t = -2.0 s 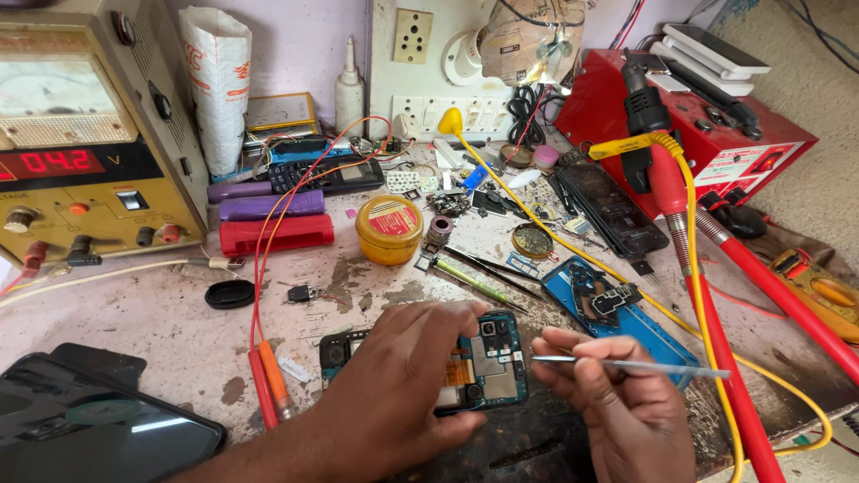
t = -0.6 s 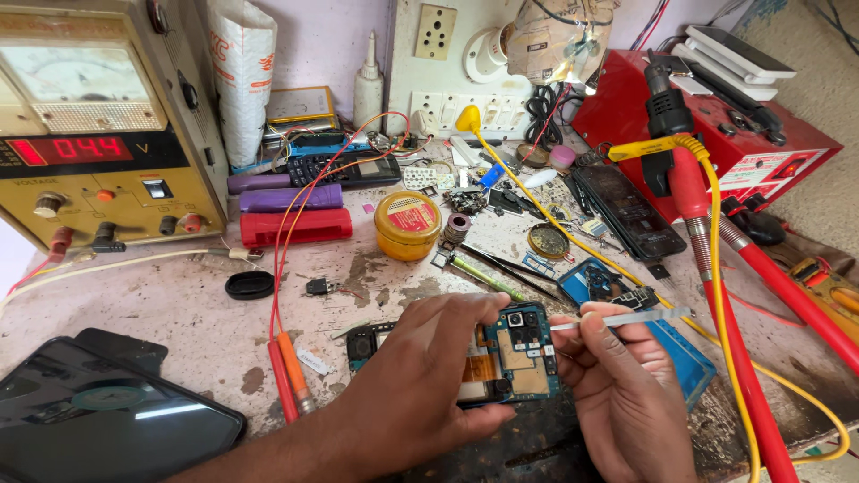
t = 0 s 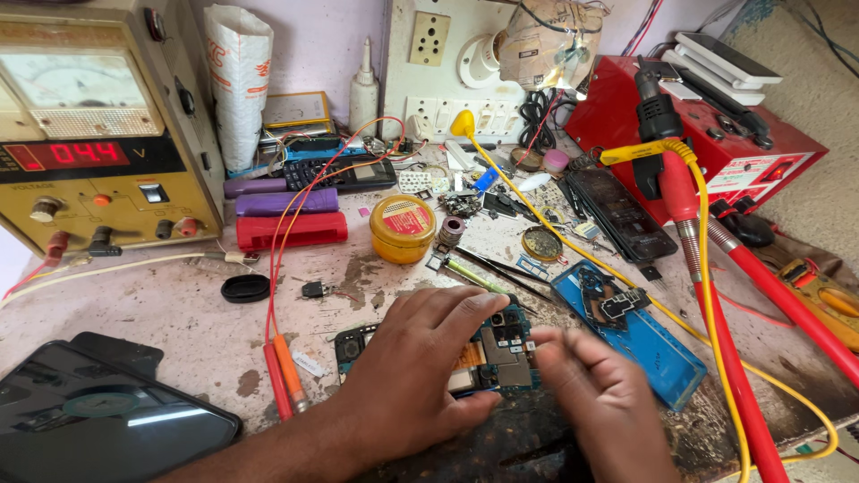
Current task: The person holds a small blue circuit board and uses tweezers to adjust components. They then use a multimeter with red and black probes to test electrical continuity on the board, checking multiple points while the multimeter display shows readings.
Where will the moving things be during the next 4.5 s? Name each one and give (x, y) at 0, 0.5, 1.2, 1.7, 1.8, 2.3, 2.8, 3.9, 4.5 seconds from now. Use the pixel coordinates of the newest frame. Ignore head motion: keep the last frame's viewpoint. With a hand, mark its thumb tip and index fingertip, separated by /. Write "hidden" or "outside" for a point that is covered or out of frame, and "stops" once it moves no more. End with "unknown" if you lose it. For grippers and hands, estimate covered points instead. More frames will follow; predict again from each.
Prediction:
small blue circuit board: (510, 349) (568, 309) (635, 328) (534, 332) (509, 359) (502, 386) (514, 368) (543, 353) (540, 351)
opened phone chassis with battery: (443, 357) (447, 343) (518, 339) (494, 300) stops
flat metal pry tool: (622, 320) (635, 319) (720, 372) (618, 344) (608, 348) (561, 366) (565, 354) hidden hidden
left hand: (490, 401)/(497, 294) (482, 378)/(452, 271) (546, 385)/(551, 289) (494, 287)/(509, 282) (496, 333)/(501, 323) (491, 369)/(500, 356) (499, 356)/(504, 341) (544, 405)/(535, 302) (540, 414)/(530, 303)
right hand: (553, 361)/(539, 349) (585, 331)/(575, 329) (650, 353)/(657, 355) (563, 349)/(556, 341) (531, 361)/(520, 355) (580, 376)/(580, 359) (569, 364)/(569, 335) (581, 395)/(593, 323) (579, 384)/(583, 315)

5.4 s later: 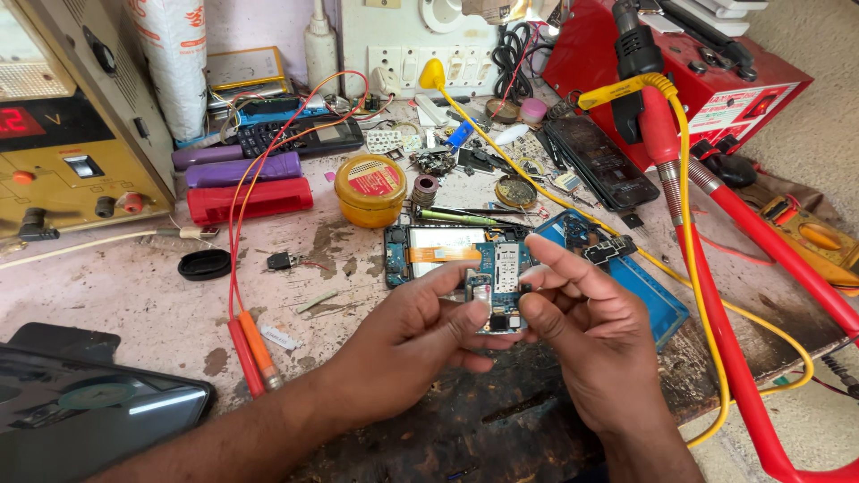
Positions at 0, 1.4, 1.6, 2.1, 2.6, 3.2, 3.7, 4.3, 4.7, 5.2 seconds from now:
small blue circuit board: (499, 287) (473, 284) (477, 280) (490, 285) (483, 290) (462, 271) (466, 274) (458, 275) (455, 276) (466, 280)
left hand: (485, 306)/(505, 265) (455, 299)/(470, 250) (466, 304)/(485, 235) (473, 325)/(494, 243) (476, 315)/(481, 278) (441, 282)/(455, 257) (441, 283)/(455, 258) (446, 292)/(449, 262) stops
right hand: (527, 309)/(534, 249) (501, 310)/(515, 309) (502, 311)/(523, 316) (500, 304)/(528, 308) (500, 304)/(523, 297) (588, 301)/(569, 288) (582, 313)/(579, 296) (596, 314)/(595, 292) stops

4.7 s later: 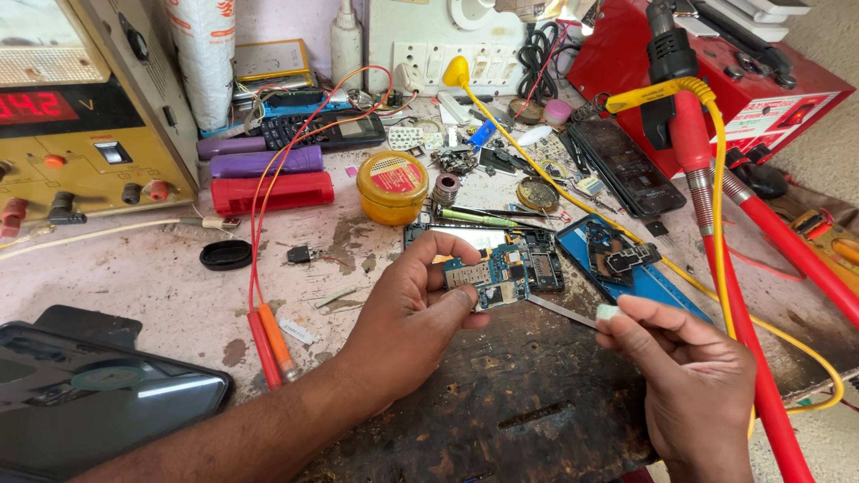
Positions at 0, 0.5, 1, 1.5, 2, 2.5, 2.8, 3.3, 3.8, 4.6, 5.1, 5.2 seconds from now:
small blue circuit board: (486, 276) (497, 282) (508, 291) (495, 302) (489, 319) stops
red test probe: (264, 352) (264, 352) (264, 352) (264, 352) (264, 352) (264, 352) (333, 333) (439, 306) (534, 281) (415, 187) (419, 272) (412, 269)
orange test probe with LED: (278, 342) (278, 342) (278, 342) (278, 342) (278, 342) (278, 342) (355, 336) (452, 328) (553, 256) (690, 277) (560, 337) (558, 337)
left hand: (472, 290)/(478, 263) (477, 291)/(483, 259) (486, 292)/(496, 256) (487, 353)/(485, 275) (479, 355)/(464, 291) (482, 231)/(479, 229) (495, 232)/(501, 228) (496, 267)/(492, 276) (541, 267)/(562, 253) (373, 138)/(448, 183) (478, 287)/(470, 286) (474, 280)/(465, 289)
right hand: (623, 325)/(627, 303) (620, 319)/(624, 300) (565, 323)/(585, 258) (526, 339)/(533, 280) (522, 347)/(525, 292) (385, 360)/(392, 325) (287, 387)/(290, 336) (436, 337)/(447, 327) (537, 290)/(551, 248) (718, 239)/(635, 230) (503, 352)/(515, 301) (501, 349)/(514, 302)

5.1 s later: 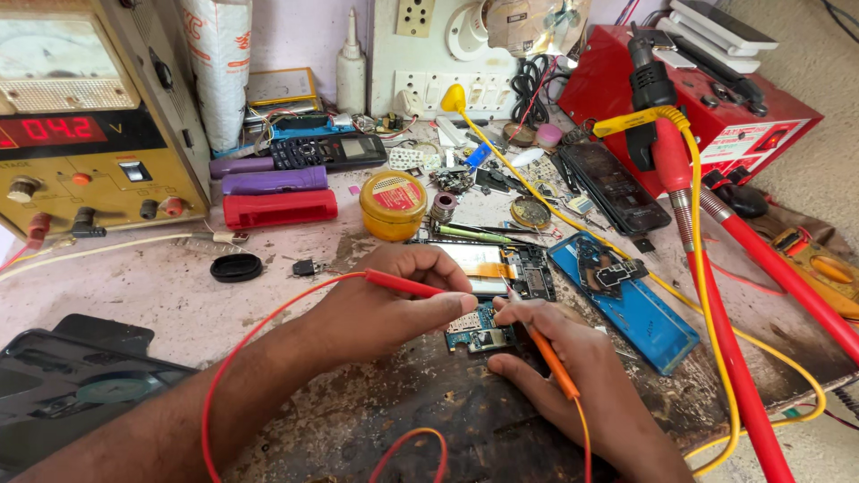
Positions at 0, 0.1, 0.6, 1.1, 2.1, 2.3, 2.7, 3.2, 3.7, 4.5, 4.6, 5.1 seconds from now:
small blue circuit board: (479, 330) (477, 330) (498, 311) (482, 341) (456, 349) stops
red test probe: (413, 288) (408, 286) (399, 283) (418, 315) stops
orange test probe with LED: (545, 347) (544, 348) (574, 342) (542, 365) (584, 383) (576, 373) (572, 369) (569, 363) (577, 351) (569, 351) stops
left hand: (470, 303)/(463, 302) (466, 296)/(458, 305) (460, 278)/(458, 276) (467, 342)/(466, 334) (457, 348)/(440, 333) (455, 349)/(441, 333) (452, 352)/(439, 334) (452, 351)/(438, 333) (453, 346)/(439, 332) stops
right hand: (495, 365)/(505, 316) (492, 363)/(504, 317) (513, 329)/(536, 302) (477, 388)/(516, 325) (522, 380)/(518, 358) (521, 386)/(511, 368) (520, 387)/(515, 367) (514, 374)/(514, 358) (527, 359)/(519, 341) (520, 360)/(524, 346) stops

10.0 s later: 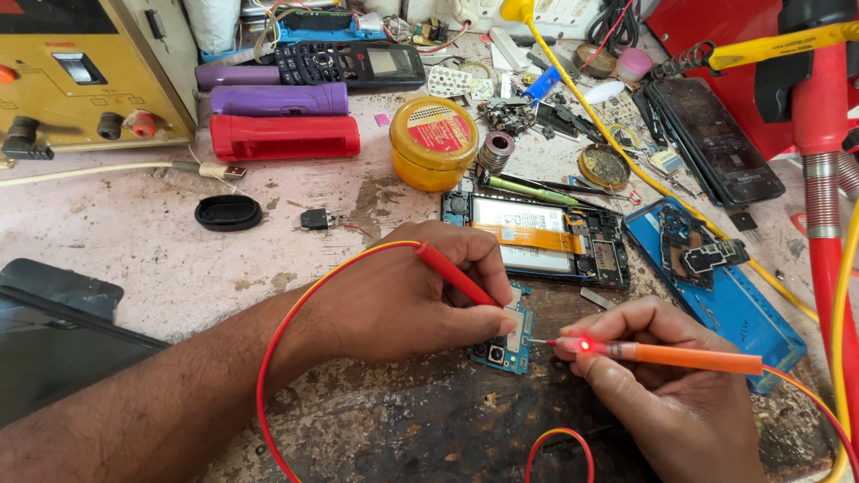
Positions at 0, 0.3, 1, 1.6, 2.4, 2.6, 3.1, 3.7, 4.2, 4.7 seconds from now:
red test probe: (457, 275) (457, 275) (458, 275) (457, 276) (459, 276) (459, 276) (450, 248) (423, 195) (410, 134) (346, 204)
orange test probe with LED: (654, 354) (654, 355) (653, 354) (654, 352) (654, 355) (653, 356) (682, 343) (522, 288) (446, 252) (385, 223)
right hand: (590, 360)/(595, 339) (591, 363)/(598, 341) (591, 365)/(598, 339) (590, 357)/(592, 339) (590, 361)/(595, 340) (588, 362)/(592, 343) (623, 334)/(640, 270) (541, 309)/(559, 211) (494, 387)/(525, 312) (494, 391)/(531, 308)

